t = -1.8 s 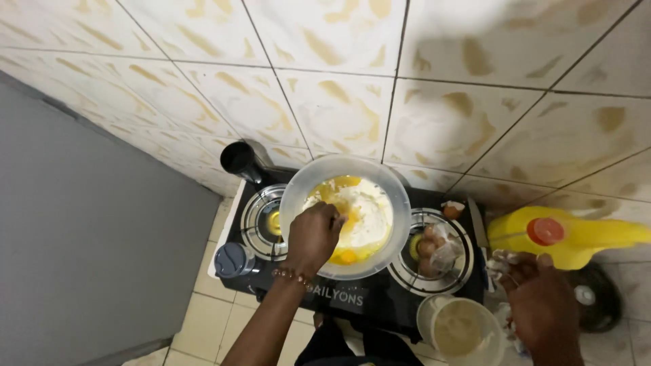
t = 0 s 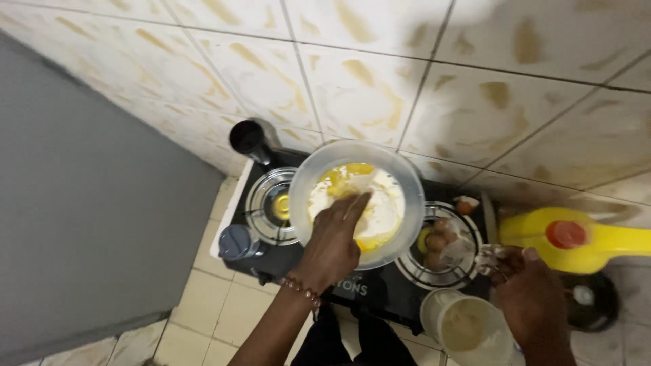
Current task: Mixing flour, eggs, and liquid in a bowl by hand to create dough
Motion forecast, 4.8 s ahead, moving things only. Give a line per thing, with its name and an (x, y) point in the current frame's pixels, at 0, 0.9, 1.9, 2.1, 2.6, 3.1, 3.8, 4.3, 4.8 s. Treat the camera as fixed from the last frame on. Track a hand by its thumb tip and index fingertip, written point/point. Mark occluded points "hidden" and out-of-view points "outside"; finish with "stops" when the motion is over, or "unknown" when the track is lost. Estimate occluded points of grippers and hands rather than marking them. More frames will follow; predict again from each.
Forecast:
translucent plastic mixing bowl: (356, 204) (356, 204) (343, 199) (350, 203) (355, 205) stops
flour and egg dough: (356, 207) (356, 207) (343, 203) (351, 207) (351, 207) (351, 211) (345, 206) (349, 205) (352, 206)
left hand: (348, 239)/(367, 193) (418, 303)/(411, 274) (301, 232)/(302, 208) (304, 232)/(307, 211) (303, 225)/(307, 215) (301, 217)/(306, 220) (300, 218)/(306, 212) stops
right hand: (532, 251)/(506, 246) (533, 269)/(518, 259) (347, 178)/(352, 174) (353, 198)/(357, 188) (350, 173)/(352, 165) (359, 206)/(360, 202) (358, 191)/(351, 182) (341, 216)/(331, 203) (340, 209)/(338, 186)

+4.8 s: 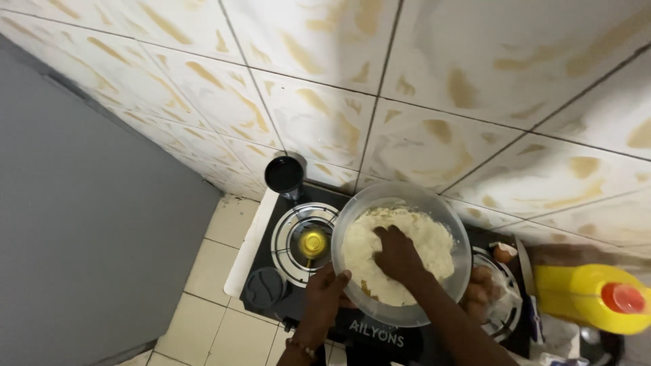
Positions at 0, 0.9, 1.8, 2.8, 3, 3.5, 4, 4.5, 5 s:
black tumbler cup: (285, 178) (285, 178) (285, 178) (285, 178) (285, 178) (285, 178) (281, 176) (281, 180) (314, 215)
left hand: (348, 271)/(351, 263) (349, 271)/(349, 260) (348, 268)/(351, 263) (344, 262)/(350, 261) (344, 264)/(350, 263) (330, 247)/(326, 239) (308, 196)/(261, 167) (305, 189)/(269, 167) (329, 237)/(309, 185)
right hand: (380, 255)/(375, 229) (400, 233)/(399, 210) (381, 263)/(377, 236) (403, 240)/(399, 227) (387, 257)/(397, 236) (379, 261)/(379, 223) (401, 240)/(392, 220) (384, 258)/(383, 232) (404, 252)/(398, 230)

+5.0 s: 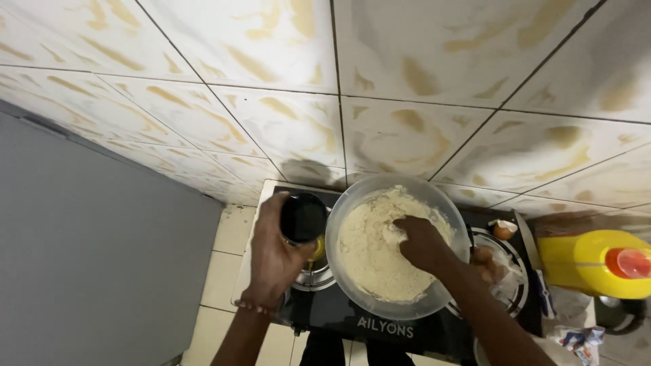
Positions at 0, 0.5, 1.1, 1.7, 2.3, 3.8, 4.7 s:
black tumbler cup: (302, 219) (343, 235) (349, 229) (352, 230) (351, 227) (350, 226) (271, 185)
left hand: (316, 240)/(288, 190) (347, 258)/(339, 209) (353, 253)/(349, 198) (353, 249)/(353, 196) (352, 247)/(353, 196) (356, 241)/(358, 200) (296, 197)/(259, 170)
right hand: (402, 241)/(394, 219) (397, 244)/(394, 222) (377, 246)/(371, 223) (364, 244)/(370, 232) (364, 243)/(358, 237) (364, 240)/(356, 240) (383, 237)/(382, 223)

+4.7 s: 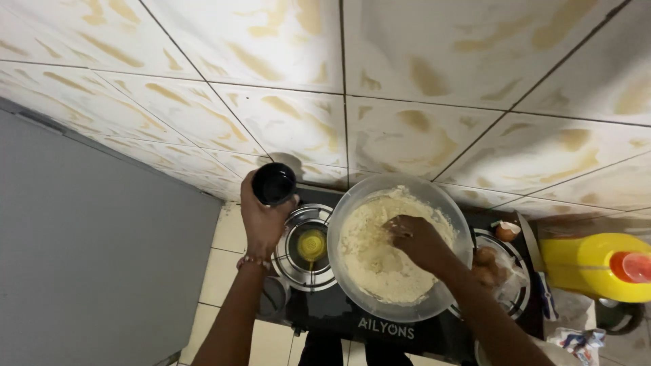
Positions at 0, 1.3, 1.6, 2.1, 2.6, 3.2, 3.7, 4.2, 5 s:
left hand: (299, 199)/(261, 171) (335, 244)/(326, 225) stops
right hand: (387, 239)/(386, 225) (371, 209)/(378, 209) (351, 239)/(357, 250) (395, 230)/(398, 216) (369, 235)/(391, 221) (383, 242)/(397, 241) (384, 227)/(380, 210) (385, 240)/(397, 242) (389, 241)/(379, 227)

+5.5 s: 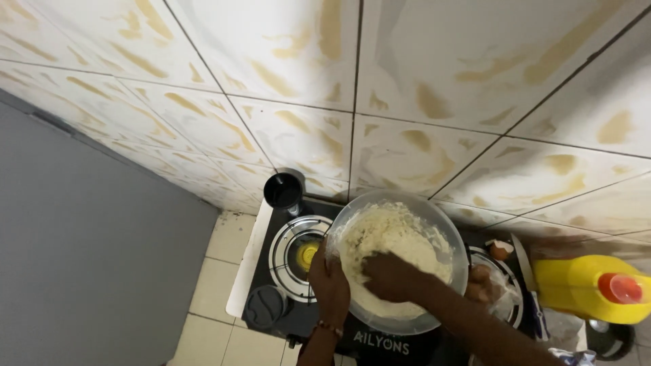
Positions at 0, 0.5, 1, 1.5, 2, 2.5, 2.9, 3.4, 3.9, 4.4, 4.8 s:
left hand: (332, 257)/(327, 237) (334, 251)/(331, 234) (333, 252)/(329, 234) (334, 264)/(329, 245) (348, 295)/(344, 277) (351, 287)/(343, 276) (341, 287)/(343, 263) (356, 305)/(351, 280) (355, 297)/(341, 286) (346, 295)/(347, 279) (350, 296)/(350, 276)
right hand: (364, 280)/(364, 275) (353, 273)/(355, 267) (376, 237)/(378, 232) (383, 244)/(374, 222) (372, 256)/(389, 236) (395, 240)/(400, 218) (364, 254)/(377, 238) (389, 244)/(394, 233) (389, 249)/(402, 238) (365, 255)/(373, 234) (382, 256)/(379, 228)

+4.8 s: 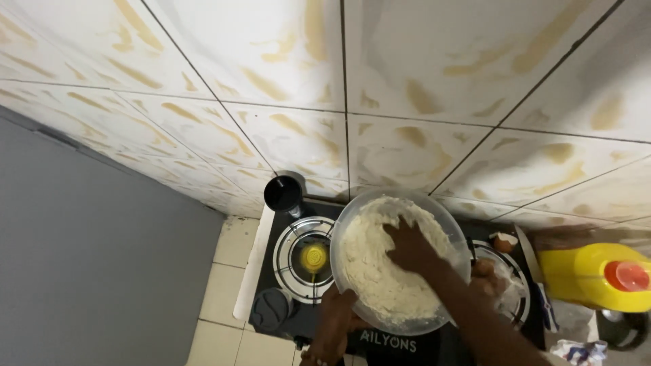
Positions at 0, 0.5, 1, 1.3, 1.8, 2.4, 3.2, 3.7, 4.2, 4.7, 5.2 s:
left hand: (356, 292)/(355, 273) (357, 295)/(354, 274) (356, 290)/(357, 274) (357, 292)/(355, 275) (357, 294)/(355, 274) (356, 295)/(354, 280) (363, 298)/(358, 283) (364, 300)/(362, 284) (364, 301)/(356, 288) (364, 301)/(358, 283) (364, 300)/(361, 280)
right hand: (387, 252)/(382, 224) (392, 264)/(374, 235) (391, 259)/(374, 241) (397, 256)/(394, 221) (397, 248)/(378, 227) (377, 258)/(391, 243) (401, 248)/(405, 231) (396, 258)/(382, 235) (424, 260)/(425, 254) (409, 267)/(424, 258) (392, 244)/(417, 229)

